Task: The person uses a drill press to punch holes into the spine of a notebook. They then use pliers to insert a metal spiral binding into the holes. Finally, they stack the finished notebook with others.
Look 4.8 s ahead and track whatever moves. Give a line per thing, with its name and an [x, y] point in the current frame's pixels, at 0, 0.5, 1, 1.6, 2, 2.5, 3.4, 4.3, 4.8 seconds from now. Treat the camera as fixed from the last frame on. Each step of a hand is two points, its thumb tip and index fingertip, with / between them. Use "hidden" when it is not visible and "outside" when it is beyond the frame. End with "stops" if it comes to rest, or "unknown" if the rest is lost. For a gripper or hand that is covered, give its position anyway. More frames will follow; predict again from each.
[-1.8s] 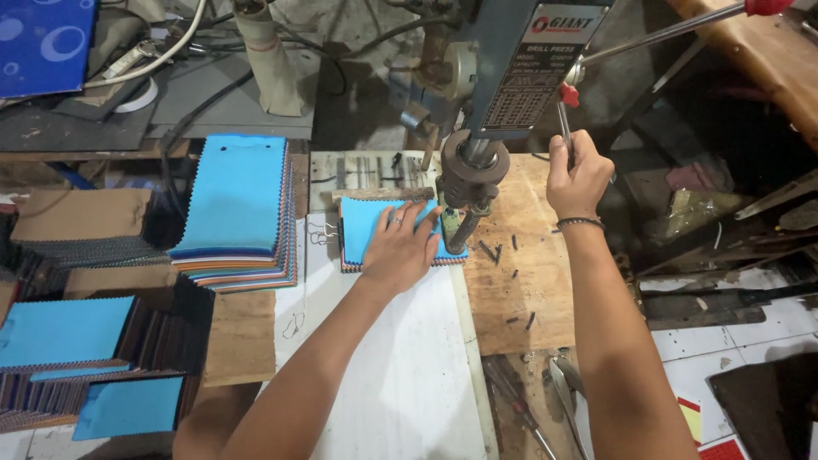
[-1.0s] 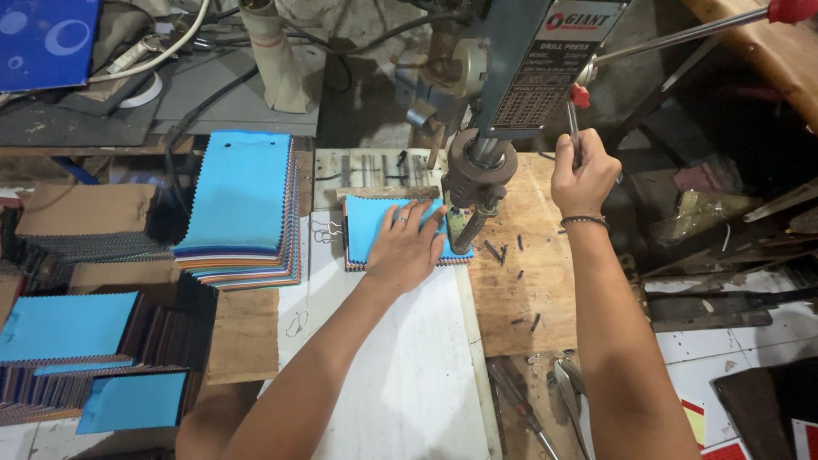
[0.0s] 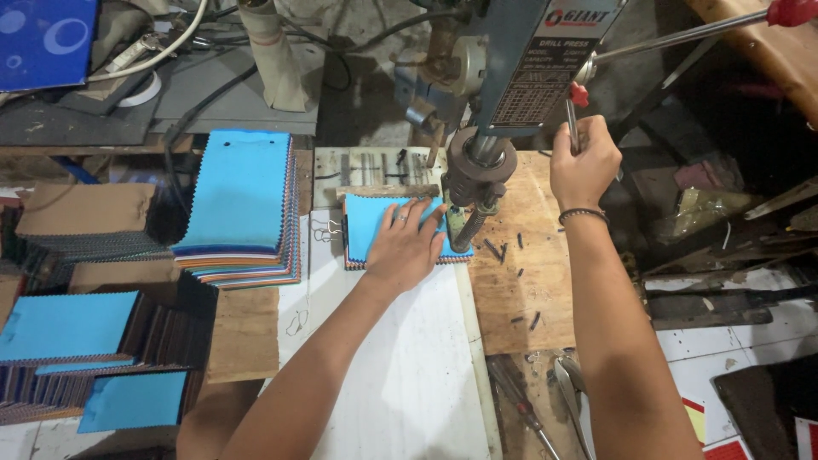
left hand: [444, 233]/[442, 211] [444, 233]/[442, 213] [444, 232]/[443, 212] [444, 234]/[442, 213] [444, 233]/[443, 212] [445, 233]/[442, 213] [443, 233]/[443, 211] [438, 232]/[436, 205] [350, 258]/[345, 258]
right hand: [569, 128]/[570, 135] [565, 130]/[570, 127] [556, 126]/[556, 132] [559, 126]/[560, 130] [560, 124]/[561, 126] [562, 123]/[562, 124] [563, 115]/[561, 118] [672, 7]/outside [604, 94]/[605, 68]

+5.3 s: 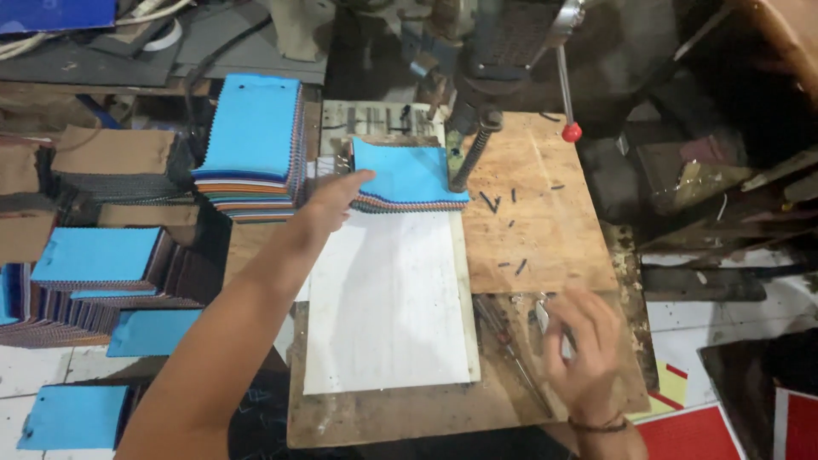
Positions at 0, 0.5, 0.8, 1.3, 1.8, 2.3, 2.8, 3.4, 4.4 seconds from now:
clipped fabric swatch book with blue and green faces: [406, 176] [417, 201] [398, 282] [381, 343] [384, 346] [384, 350] [387, 350] [388, 351] [403, 330]
brown-handled screwdriver: [509, 349] [509, 349] [496, 328] [541, 305] [449, 286] [435, 300] [504, 292] [486, 331] [486, 331]
left hand: [357, 197]/[363, 180] [388, 225]/[381, 239] [378, 321]/[351, 309] [342, 332]/[315, 283] [429, 300]/[399, 298] [441, 305]/[415, 284] [429, 308]/[416, 278] [429, 313]/[419, 280] [372, 339]/[349, 304]
right hand: [557, 317]/[548, 305] [499, 338]/[506, 311] [487, 340]/[499, 306] [524, 314]/[553, 263] [459, 298]/[488, 248] [446, 313]/[452, 272] [511, 306]/[515, 252] [426, 295]/[429, 278] [460, 304]/[462, 278]

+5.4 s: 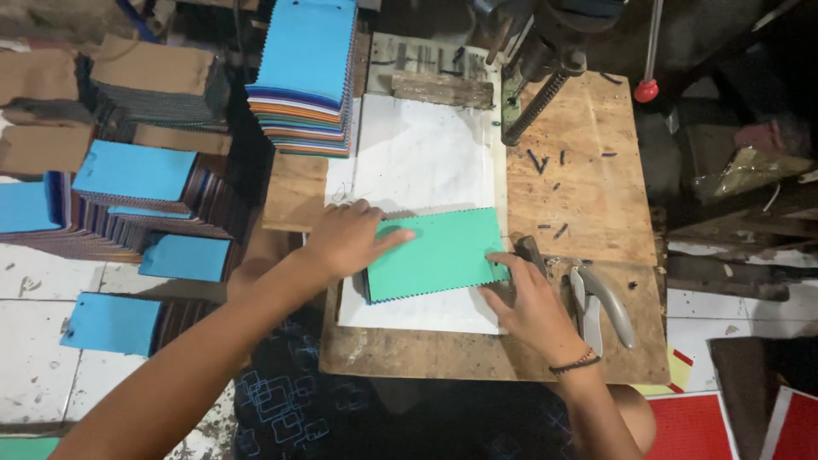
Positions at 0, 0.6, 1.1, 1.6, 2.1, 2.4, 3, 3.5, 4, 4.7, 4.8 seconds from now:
clipped fabric swatch book with blue and green faces: [432, 254] [432, 254] [428, 253] [430, 250] [442, 208] [460, 147] [457, 120] stops
left hand: [409, 232]/[378, 225] [419, 236]/[384, 207] [381, 280]/[352, 283] [371, 274]/[347, 267] [383, 219]/[359, 213] [400, 154]/[381, 146] [407, 157]/[417, 124] [405, 156]/[406, 128] [407, 155]/[407, 125] [450, 161]/[447, 108] [449, 162]/[447, 108]
right hand: [486, 295]/[490, 260] [484, 288]/[490, 261] [492, 289]/[497, 253] [489, 289]/[491, 258] [495, 252]/[499, 221] [510, 190]/[518, 160] [503, 165]/[524, 141] [506, 165]/[524, 142] [501, 164]/[518, 149] stops

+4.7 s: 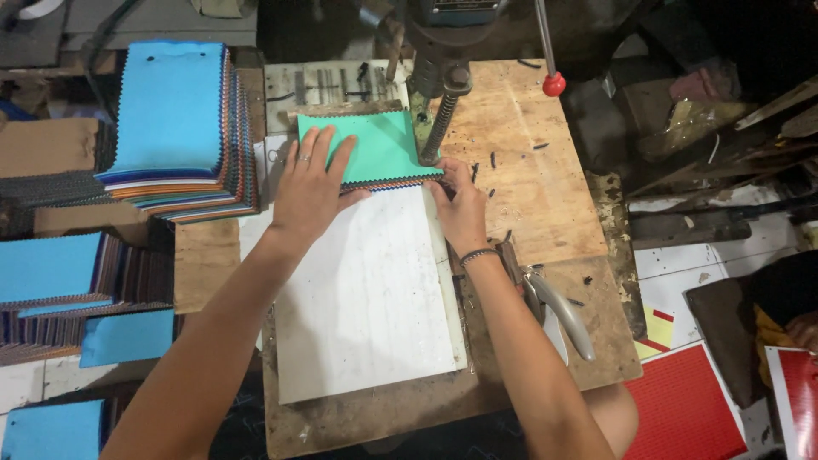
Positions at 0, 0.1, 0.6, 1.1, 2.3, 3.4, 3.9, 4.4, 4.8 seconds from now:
three-spoke drill press handle with red knobs: [541, 13] [541, 13] [541, 13] [541, 13] [541, 13] outside outside stops
left hand: [369, 193]/[351, 138] [369, 195]/[351, 139] [366, 194]/[351, 138] [367, 194]/[351, 139] [375, 197]/[380, 136] stops
right hand: [427, 183]/[439, 164] [427, 182]/[439, 163] [429, 183]/[446, 158] [429, 183]/[438, 166] [430, 189]/[438, 167] outside unknown

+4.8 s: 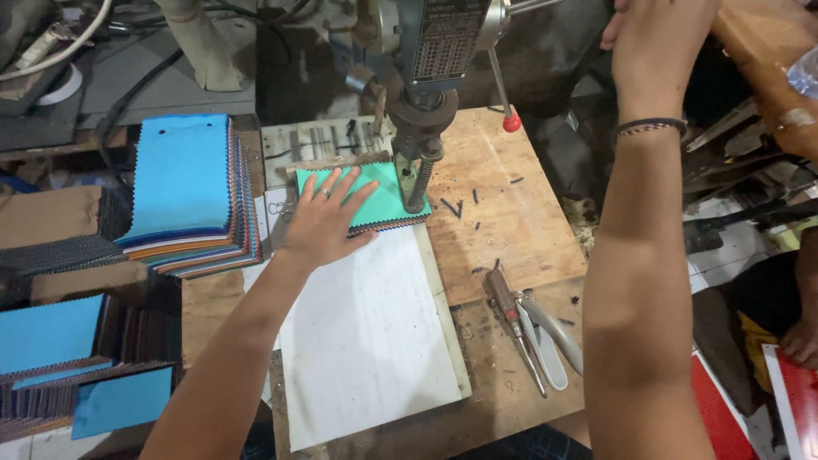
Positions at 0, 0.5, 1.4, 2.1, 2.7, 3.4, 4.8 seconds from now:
right hand: outside/[630, 2] [654, 3]/[623, 30] [662, 16]/[632, 12] [653, 34]/[621, 39] [644, 52]/[613, 54] [637, 66]/[609, 63] [617, 90]/[597, 81]

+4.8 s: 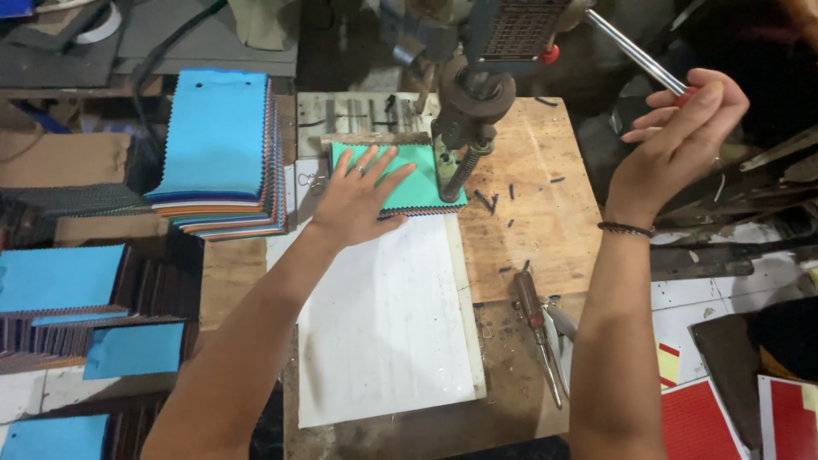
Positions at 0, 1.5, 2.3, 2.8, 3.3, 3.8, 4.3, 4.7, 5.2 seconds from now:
left hand: [407, 217]/[411, 166] [407, 219]/[411, 165] [407, 218]/[411, 165] [407, 218]/[411, 165] [425, 207]/[416, 161] [434, 174]/[442, 156] [436, 176]/[442, 170] [439, 179]/[441, 172] [420, 182]/[412, 156]
right hand: [719, 94]/[690, 82] [686, 117]/[667, 101] [673, 123]/[657, 102] [666, 125]/[652, 106] [661, 129]/[647, 110] stops

